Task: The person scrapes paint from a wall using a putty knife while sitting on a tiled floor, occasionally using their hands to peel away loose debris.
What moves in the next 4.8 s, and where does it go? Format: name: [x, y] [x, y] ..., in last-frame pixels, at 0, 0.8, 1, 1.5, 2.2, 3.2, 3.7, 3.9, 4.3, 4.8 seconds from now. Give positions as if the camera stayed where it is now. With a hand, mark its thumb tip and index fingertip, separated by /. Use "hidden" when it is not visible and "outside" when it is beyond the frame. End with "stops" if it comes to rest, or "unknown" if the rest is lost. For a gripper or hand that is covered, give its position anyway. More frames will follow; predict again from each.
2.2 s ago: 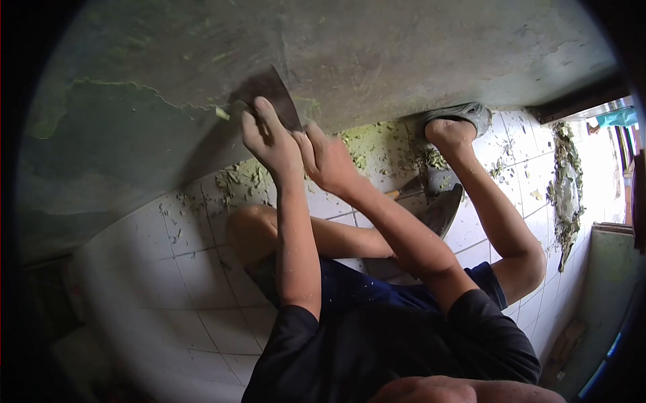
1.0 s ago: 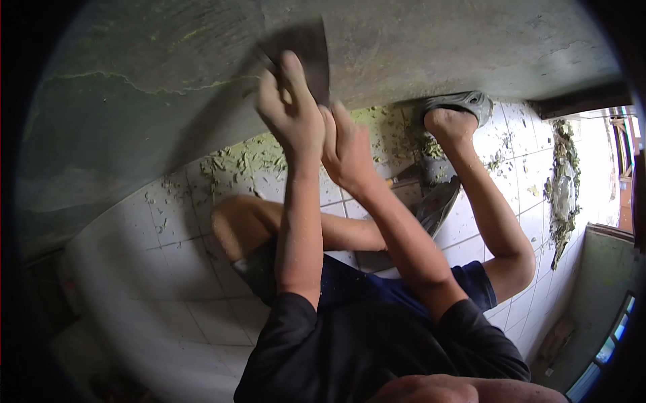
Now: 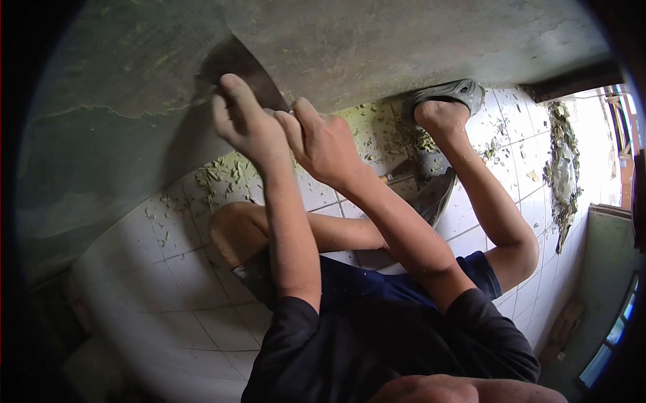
wide-blade putty knife with wooden handle: [263, 89] [309, 114] [239, 86] [291, 105] [304, 116] [281, 114] [304, 116] [329, 122] [308, 119] [370, 103]
left hand: [235, 78]/[255, 97] [287, 102]/[292, 123] [199, 81]/[226, 104] [273, 95]/[274, 122] [288, 109]/[292, 129] [257, 105]/[272, 123] [283, 107]/[294, 129] [304, 107]/[311, 129] [281, 106]/[299, 120] [349, 94]/[361, 91]
right hand: [292, 121]/[303, 122] [311, 140]/[320, 145] [261, 119]/[279, 118] [301, 135]/[304, 145] [311, 145]/[317, 151] [299, 144]/[311, 150] [318, 145]/[332, 151] [331, 145]/[343, 151] [325, 149]/[333, 141] [403, 127]/[398, 116]

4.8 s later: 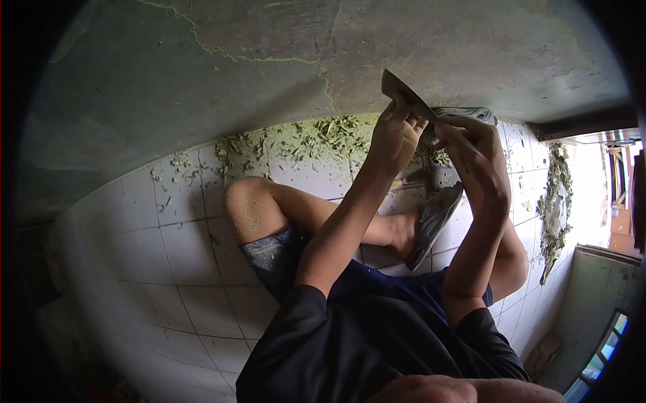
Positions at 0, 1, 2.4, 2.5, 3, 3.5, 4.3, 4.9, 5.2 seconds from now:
wide-blade putty knife with wooden handle: [416, 104] [350, 101] [364, 123] [360, 118] [350, 109] [349, 110] [344, 113] [347, 118] [349, 112]
left hand: [399, 94]/[408, 94] [362, 102]/[362, 101] [356, 115]/[365, 115] [352, 116]/[363, 123] [356, 115]/[357, 124] [352, 116]/[353, 126] [352, 119]/[345, 131] [353, 124]/[349, 136] [349, 116]/[343, 129]
right hand: [442, 127]/[436, 119] [370, 118]/[376, 126] [375, 138]/[378, 132] [367, 139]/[371, 133] [360, 122]/[366, 127] [355, 121]/[362, 129] [350, 128]/[356, 135] stops

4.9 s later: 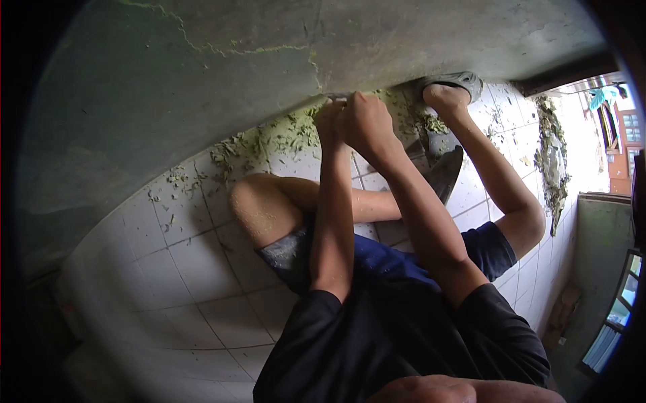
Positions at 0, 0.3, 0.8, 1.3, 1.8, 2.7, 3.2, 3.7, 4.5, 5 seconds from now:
wide-blade putty knife with wooden handle: [341, 99] [343, 93] [343, 93] [342, 99] [342, 103] [340, 104] [340, 99] [335, 103] [328, 104] [317, 109]
left hand: [347, 105]/[346, 117] [342, 98]/[338, 111] [341, 100]/[340, 116] [338, 108]/[340, 116] [354, 118]/[349, 122] [345, 106]/[344, 116] [339, 105]/[337, 115] [342, 110]/[341, 117] [336, 117]/[332, 118] [322, 117]/[320, 121]
right hand: [347, 111]/[354, 117] [349, 110]/[354, 115] [347, 111]/[354, 118] [344, 116]/[350, 120] [348, 118]/[353, 124] [339, 116]/[345, 125] [344, 112]/[348, 121] [338, 115]/[342, 120] [331, 119]/[333, 125] [320, 121]/[326, 131]

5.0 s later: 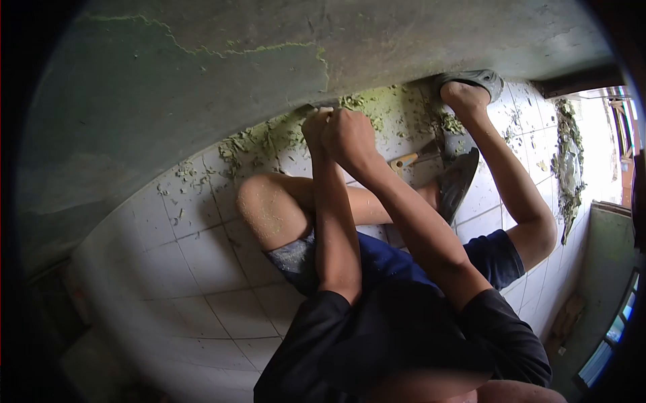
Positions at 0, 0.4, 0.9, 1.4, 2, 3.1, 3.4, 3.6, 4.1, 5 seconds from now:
wide-blade putty knife with wooden handle: [328, 106] [324, 108] [335, 105] [321, 110] [301, 128] [368, 128] [362, 131] [356, 130] [356, 120] [354, 113]
left hand: [334, 113]/[331, 117] [329, 127]/[325, 129] [343, 116]/[338, 116] [335, 119]/[331, 121] [237, 139]/[228, 137] [357, 115]/[358, 122] [348, 114]/[351, 122] [343, 110]/[347, 117] [343, 99]/[350, 104] [341, 92]/[347, 105]
right hand: [330, 121]/[336, 130] [325, 124]/[330, 132] [337, 119]/[344, 125] [328, 126]/[335, 133] [319, 126]/[320, 129] [385, 144]/[386, 142] [374, 150]/[374, 150] [366, 152]/[365, 163] [361, 156]/[360, 150] [362, 158]/[359, 150]

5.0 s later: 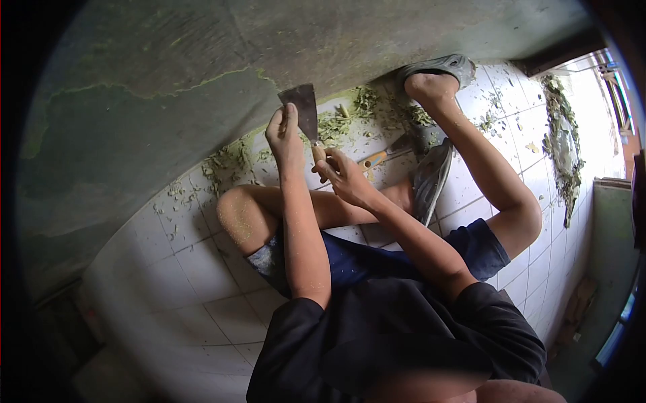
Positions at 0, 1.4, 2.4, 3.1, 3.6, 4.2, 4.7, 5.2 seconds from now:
wide-blade putty knife with wooden handle: [307, 122] [305, 113] [306, 107] [307, 118] [302, 114] [305, 110] stops
left hand: [290, 104]/[298, 115] [286, 99]/[295, 114] [284, 92]/[293, 108] [285, 103]/[295, 119] [281, 98]/[289, 118] [282, 94]/[287, 116] stops
right hand: [319, 163]/[319, 156] [309, 151]/[311, 147] [317, 139]/[317, 131] [315, 153]/[317, 149] [309, 151]/[310, 146] [312, 146]/[313, 147] [320, 135]/[321, 127] [315, 141]/[316, 134]

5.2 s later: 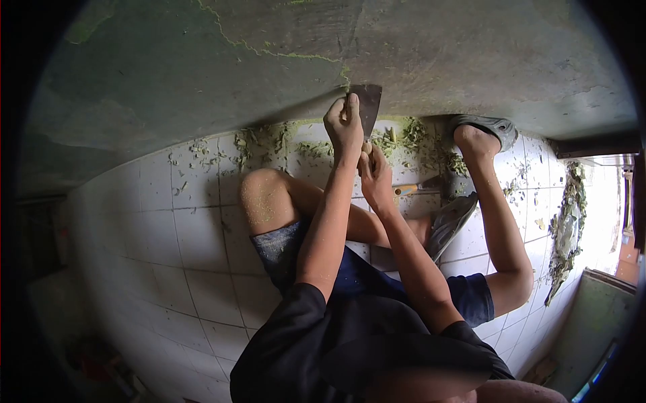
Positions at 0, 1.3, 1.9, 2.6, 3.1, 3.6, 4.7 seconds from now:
wide-blade putty knife with wooden handle: [367, 117] [366, 116] [337, 78] [365, 120] [364, 108] stops
left hand: [351, 94]/[350, 116] [351, 98]/[353, 115] [306, 58]/[318, 79] [355, 99]/[345, 121] [350, 81]/[344, 106] stops
right hand: [363, 154]/[364, 147] [362, 154]/[363, 147] [353, 123]/[357, 111] [359, 155]/[355, 161] [359, 145]/[357, 149] stops

